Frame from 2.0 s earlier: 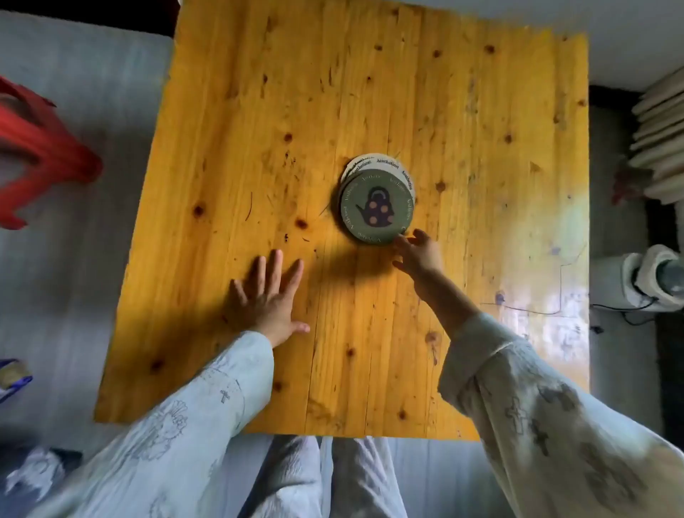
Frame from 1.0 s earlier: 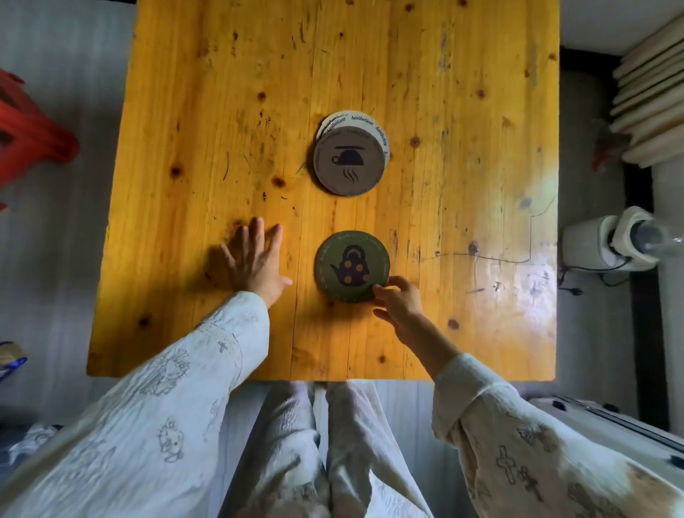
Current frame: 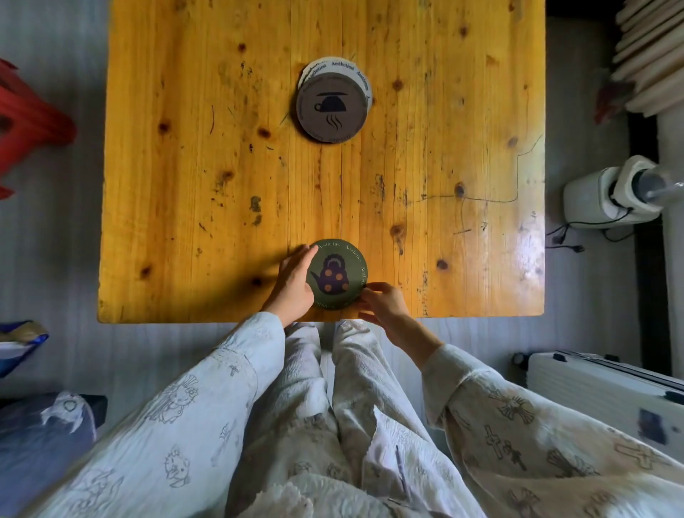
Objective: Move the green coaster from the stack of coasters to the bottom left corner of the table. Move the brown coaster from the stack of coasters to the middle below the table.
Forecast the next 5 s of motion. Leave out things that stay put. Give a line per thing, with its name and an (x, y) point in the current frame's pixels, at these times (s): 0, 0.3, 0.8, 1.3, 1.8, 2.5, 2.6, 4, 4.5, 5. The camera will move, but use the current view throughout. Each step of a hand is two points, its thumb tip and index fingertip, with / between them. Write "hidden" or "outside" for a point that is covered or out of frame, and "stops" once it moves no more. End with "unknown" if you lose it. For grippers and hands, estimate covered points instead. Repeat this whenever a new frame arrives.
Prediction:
left hand: (299, 283)/(313, 242) (297, 285)/(303, 249) (303, 294)/(313, 258) (305, 297)/(318, 259) (317, 281)/(315, 253) (532, 291)/(524, 273) (576, 305)/(566, 287) (610, 123)/(580, 127) (506, 154)/(474, 161) (449, 172)/(397, 170)
right hand: (363, 294)/(361, 291) (371, 276)/(366, 262) (374, 293)/(368, 279) (376, 288)/(368, 277) (382, 282)/(383, 272) (623, 317)/(602, 308) (678, 320)/(652, 311) (649, 59)/(623, 69) (520, 88)/(502, 100) (389, 107)/(361, 101)

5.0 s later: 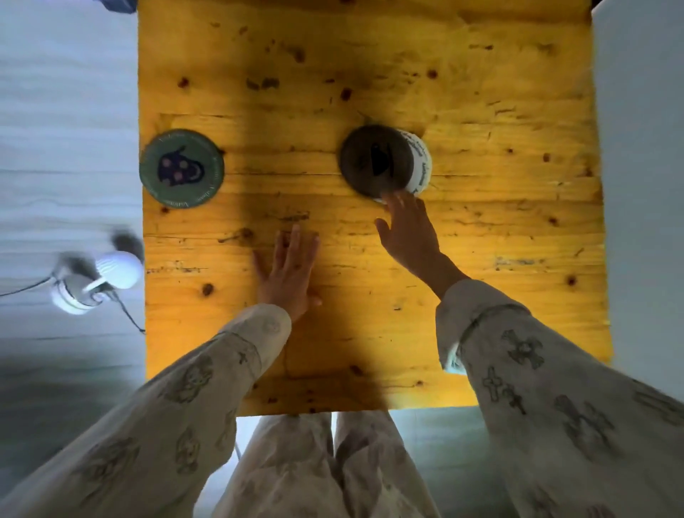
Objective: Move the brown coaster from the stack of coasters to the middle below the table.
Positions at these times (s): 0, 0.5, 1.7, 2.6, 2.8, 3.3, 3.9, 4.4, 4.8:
brown coffee cup coaster: (376, 161) (375, 156) (388, 352) (380, 355) (376, 350) (378, 354) (380, 354) (380, 359) (380, 363)
left hand: (320, 297)/(314, 232) (319, 297)/(313, 233) (348, 376)/(349, 340) (354, 353)/(364, 309) (334, 379)/(334, 342) (340, 354)/(346, 321) (346, 369)/(366, 349) (347, 372)/(361, 348) (346, 385)/(358, 353)
right hand: (378, 218)/(385, 191) (371, 190)/(370, 170) (399, 394)/(391, 377) (423, 376)/(412, 388) (414, 337)/(405, 325) (426, 364)/(416, 354) (421, 347)/(407, 330) (419, 362)/(409, 343) (421, 366)/(410, 347)

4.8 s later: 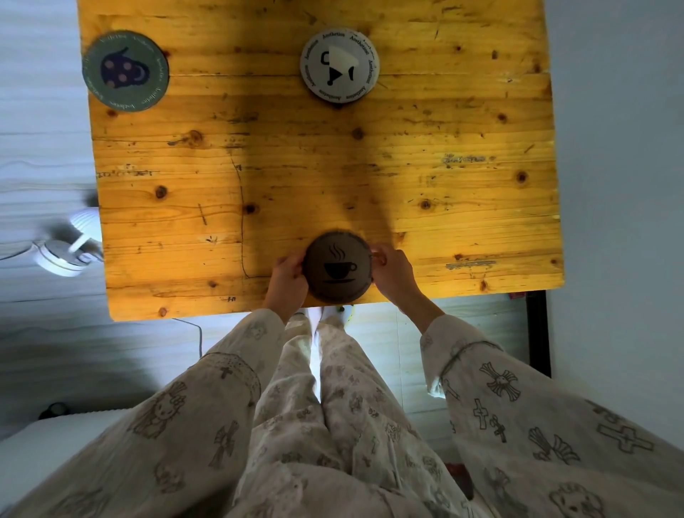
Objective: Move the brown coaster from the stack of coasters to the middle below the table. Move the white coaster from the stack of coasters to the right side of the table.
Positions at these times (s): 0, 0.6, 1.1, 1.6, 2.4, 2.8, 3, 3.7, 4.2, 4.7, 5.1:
white coaster with cream cup and hat picture: (339, 65) (339, 65) (339, 65) (338, 59) (438, 126) (455, 134) (462, 132) (496, 114) (505, 113) (511, 105) (522, 87)
left hand: (302, 279)/(314, 253) (290, 233)/(288, 214) (289, 183)/(278, 109) (290, 184)/(277, 107) (407, 158)/(412, 120) (436, 165)/(437, 108) (445, 164)/(445, 106) (484, 157)/(476, 100) (472, 130)/(484, 80) (486, 132)/(501, 65) (494, 111)/(503, 59)
right hand: (376, 261)/(367, 249) (377, 223)/(374, 214) (348, 123)/(353, 103) (324, 88)/(326, 70) (490, 159)/(469, 133) (489, 149)/(486, 137) (486, 153)/(486, 145) (522, 114)/(529, 94) (550, 116)/(545, 108) (548, 121)/(544, 105) (559, 104)/(553, 89)

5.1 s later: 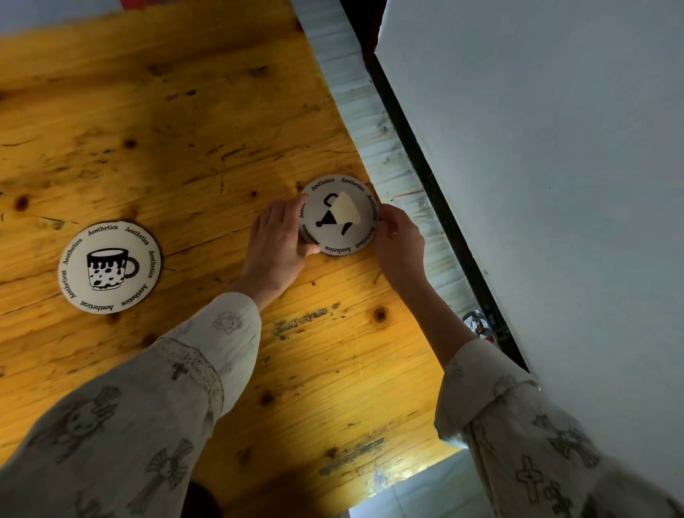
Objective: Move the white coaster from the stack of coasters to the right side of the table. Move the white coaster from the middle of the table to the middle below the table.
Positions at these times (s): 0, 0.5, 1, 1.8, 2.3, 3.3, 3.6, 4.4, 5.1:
left hand: (319, 249)/(303, 193) (322, 241)/(304, 190) (318, 237)/(302, 191) (152, 398)/(126, 356) outside outside outside outside outside
right hand: (386, 224)/(376, 205) (387, 216)/(376, 204) (382, 215)/(372, 200) (251, 374)/(255, 332) outside outside outside outside outside

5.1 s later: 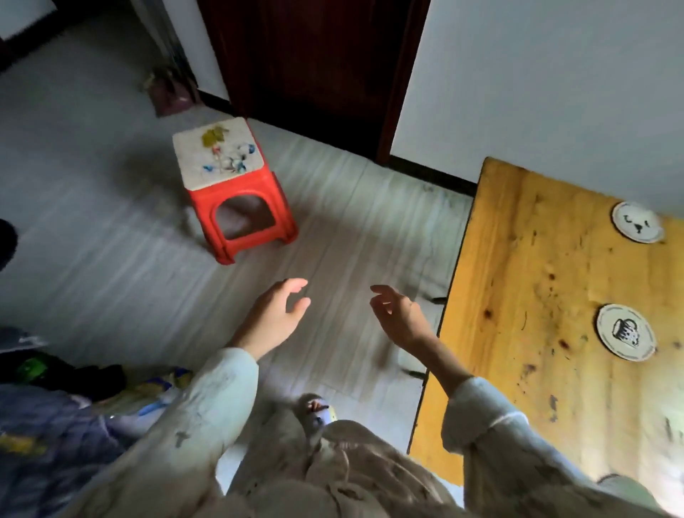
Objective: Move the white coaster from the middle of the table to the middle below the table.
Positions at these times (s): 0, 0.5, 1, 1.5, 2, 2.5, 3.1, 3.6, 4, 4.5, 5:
white coaster with spotted mug picture: (625, 332) (625, 332) (625, 332) (624, 330) (605, 337) (523, 309) (485, 289) (487, 283) (483, 281) (473, 277) (475, 276)
left hand: (305, 299)/(304, 282) (370, 215)/(380, 208) (499, 229)/(510, 226) (542, 268)/(575, 255) (518, 274)/(563, 254) (523, 271)/(558, 259) (493, 260)/(508, 259) (487, 250)/(494, 253) (491, 246)/(500, 255) (481, 241)/(490, 250) (486, 241)/(494, 248)
right hand: (374, 298)/(370, 285) (438, 247)/(438, 243) (562, 275)/(566, 275) (631, 324)/(649, 329) (615, 316)/(647, 328) (528, 300)/(559, 299) (500, 299)/(488, 306) (529, 293)/(526, 299) (512, 294)/(505, 301) (500, 290)/(494, 296) (505, 289)/(497, 295)

